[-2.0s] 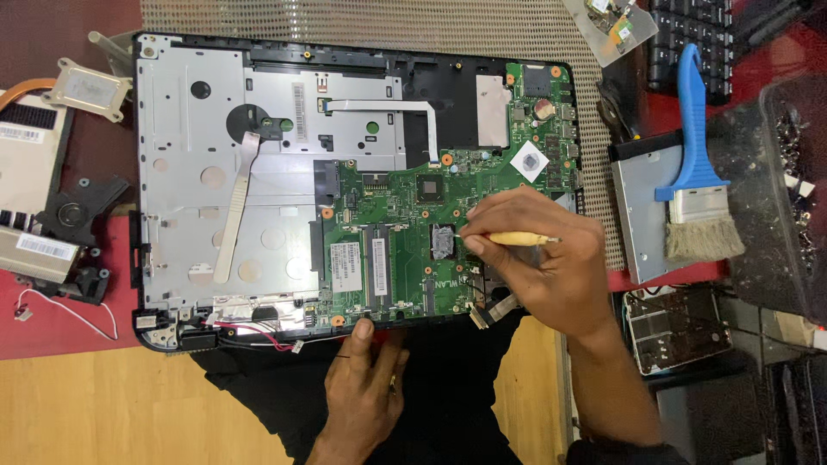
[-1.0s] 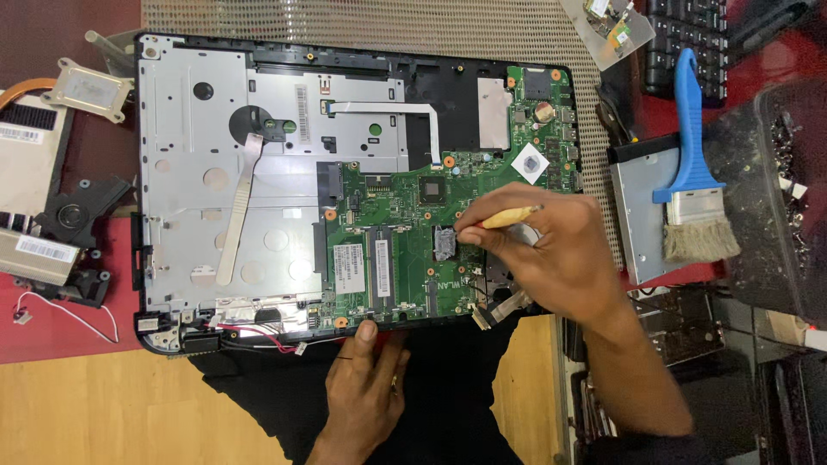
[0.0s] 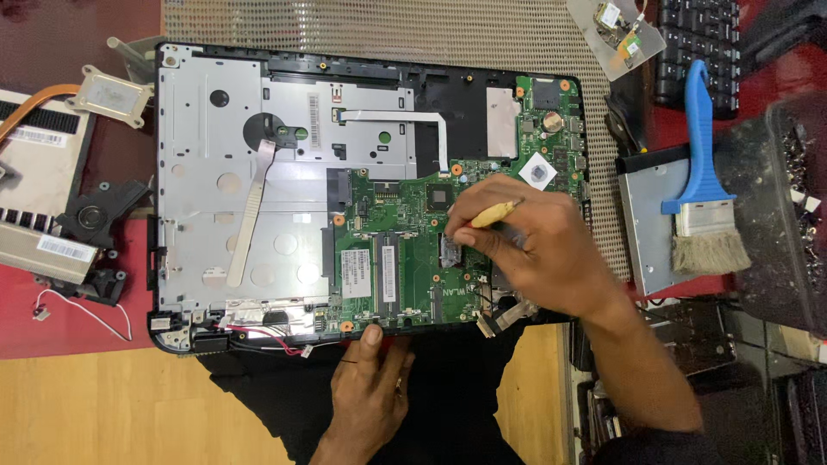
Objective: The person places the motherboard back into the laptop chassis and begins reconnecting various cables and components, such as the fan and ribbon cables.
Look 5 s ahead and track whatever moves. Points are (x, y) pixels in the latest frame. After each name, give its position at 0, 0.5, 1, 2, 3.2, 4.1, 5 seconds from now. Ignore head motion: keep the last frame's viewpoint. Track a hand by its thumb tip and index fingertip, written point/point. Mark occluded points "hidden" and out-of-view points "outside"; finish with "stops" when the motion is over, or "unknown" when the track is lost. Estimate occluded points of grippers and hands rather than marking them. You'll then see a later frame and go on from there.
yellow-handled metal-tipped tool: (487, 217) (493, 224) (491, 226) (490, 239) (492, 245) (488, 227) (549, 217)
right hand: (453, 232)/(451, 235) (457, 235)/(453, 236) (456, 234)/(455, 237) (459, 255)/(456, 263) (466, 260)/(466, 270) (463, 247)/(471, 254) (512, 236)/(504, 237)

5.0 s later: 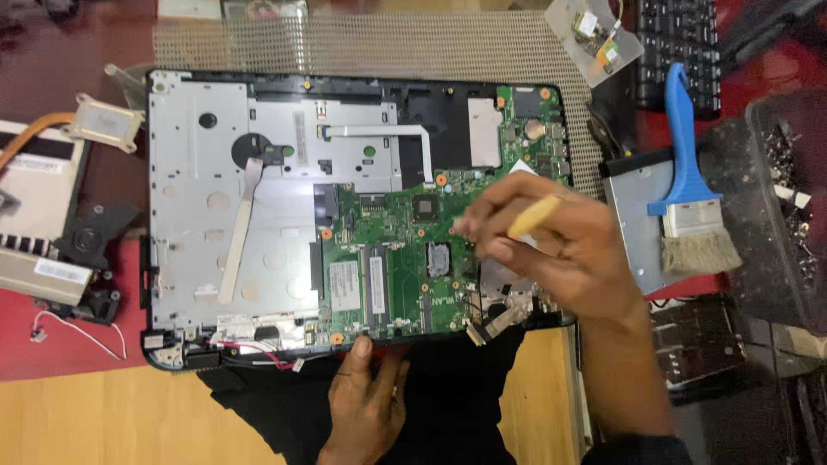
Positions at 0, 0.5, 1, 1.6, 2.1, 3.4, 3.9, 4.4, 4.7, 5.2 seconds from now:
yellow-handled metal-tipped tool: (525, 223) (605, 237) (579, 249) (510, 240) (500, 244) (498, 228) (496, 225) (499, 227) (503, 226) (508, 249)
left hand: (402, 367)/(399, 355) (398, 365)/(398, 382) (391, 380)/(385, 373) (401, 370)/(403, 358) (400, 366)/(406, 351) (407, 356)/(402, 351) (406, 355)/(410, 336) (403, 352)/(407, 358) (405, 352)/(405, 351) (399, 350)/(407, 346)
right hand: (490, 243)/(483, 245) (561, 231)/(542, 228) (540, 243)/(525, 237) (475, 252)/(470, 230) (470, 247)/(461, 239) (461, 250)/(459, 230) (460, 240)/(459, 231) (462, 245)/(461, 234) (465, 238)/(463, 234) (471, 245)/(467, 254)

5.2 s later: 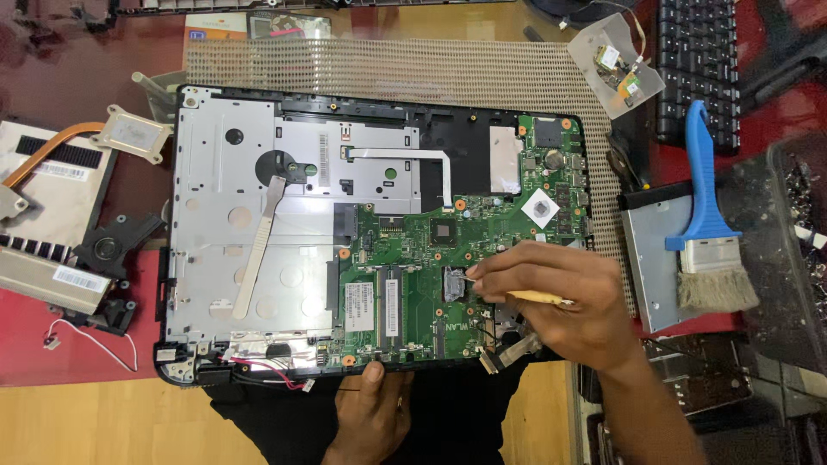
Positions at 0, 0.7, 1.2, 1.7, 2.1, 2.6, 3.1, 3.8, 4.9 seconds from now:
yellow-handled metal-tipped tool: (523, 293) (521, 294) (514, 287) (516, 290) (515, 289) (511, 299) (513, 291) (502, 276) (503, 279)
right hand: (485, 287)/(480, 296) (482, 289)/(481, 290) (479, 294)/(478, 287) (476, 296)/(478, 292) (477, 293)/(479, 291) (472, 307)/(475, 302) (472, 308)/(470, 293) (463, 295)/(463, 278) (465, 293)/(462, 287)

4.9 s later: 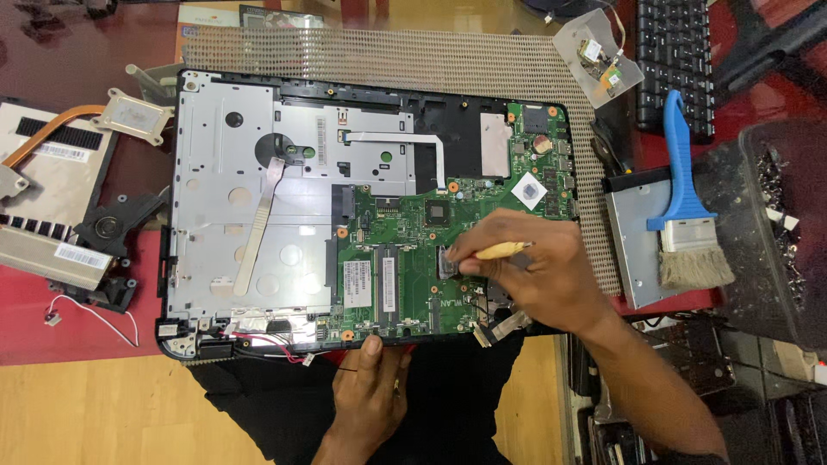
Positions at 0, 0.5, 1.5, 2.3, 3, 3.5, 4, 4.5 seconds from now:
yellow-handled metal-tipped tool: (492, 252) (499, 251) (526, 268) (501, 261) (508, 248) (508, 249) (506, 260) (502, 265)
right hand: (457, 266)/(454, 261) (463, 270)/(461, 266) (498, 272)/(491, 257) (478, 262)/(473, 253) (484, 257)/(483, 250) (484, 257)/(479, 252) (483, 265)/(479, 262) (480, 269)/(474, 264)

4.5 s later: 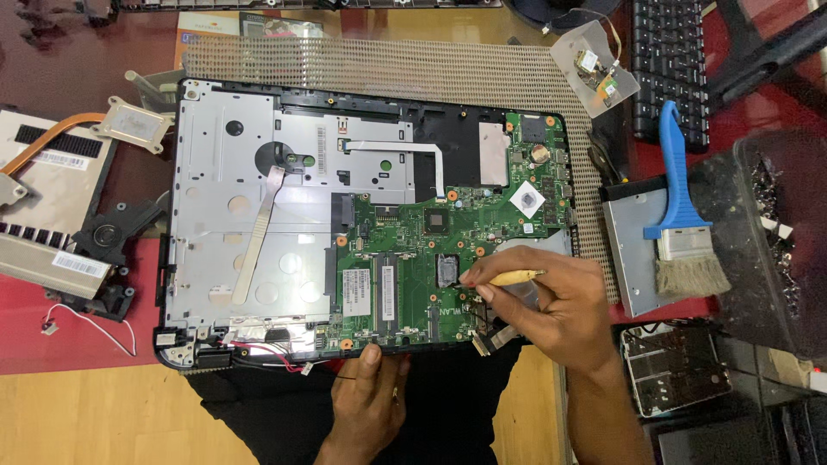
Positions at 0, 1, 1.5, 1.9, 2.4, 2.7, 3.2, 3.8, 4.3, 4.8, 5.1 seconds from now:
yellow-handled metal-tipped tool: (504, 278) (508, 274) (507, 281) (510, 277) (497, 287) (494, 289) (499, 289) (496, 296) (492, 301) (494, 299) (497, 293)
right hand: (481, 281)/(476, 276) (483, 274)/(478, 269) (482, 278)/(477, 273) (483, 278)/(478, 274) (472, 289)/(468, 281) (464, 293)/(464, 280) (467, 290)/(466, 281) (462, 292)/(463, 286) (456, 290)/(462, 287) (457, 289)/(460, 283) (462, 284)/(464, 279)

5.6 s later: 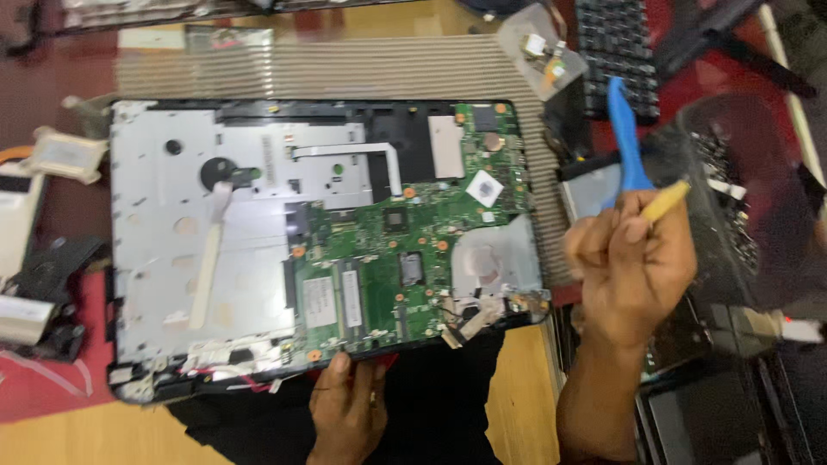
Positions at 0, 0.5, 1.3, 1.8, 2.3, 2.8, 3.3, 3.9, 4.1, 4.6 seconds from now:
yellow-handled metal-tipped tool: (658, 209) (557, 202) (586, 193) (552, 169) (550, 165) (546, 170) (542, 177) (544, 187) (543, 187) (550, 193)
left hand: (367, 368)/(368, 366) (356, 367)/(357, 350) (379, 393)/(382, 375) (372, 387)/(371, 368) stops
right hand: (631, 219)/(618, 225) (548, 212)/(564, 215) (563, 194)/(571, 190) (537, 170)/(533, 169) (534, 166)/(527, 167) (530, 172)/(521, 172) (521, 180)/(524, 178) (519, 186)/(525, 183) (520, 188)/(524, 184) (526, 189)/(532, 185)

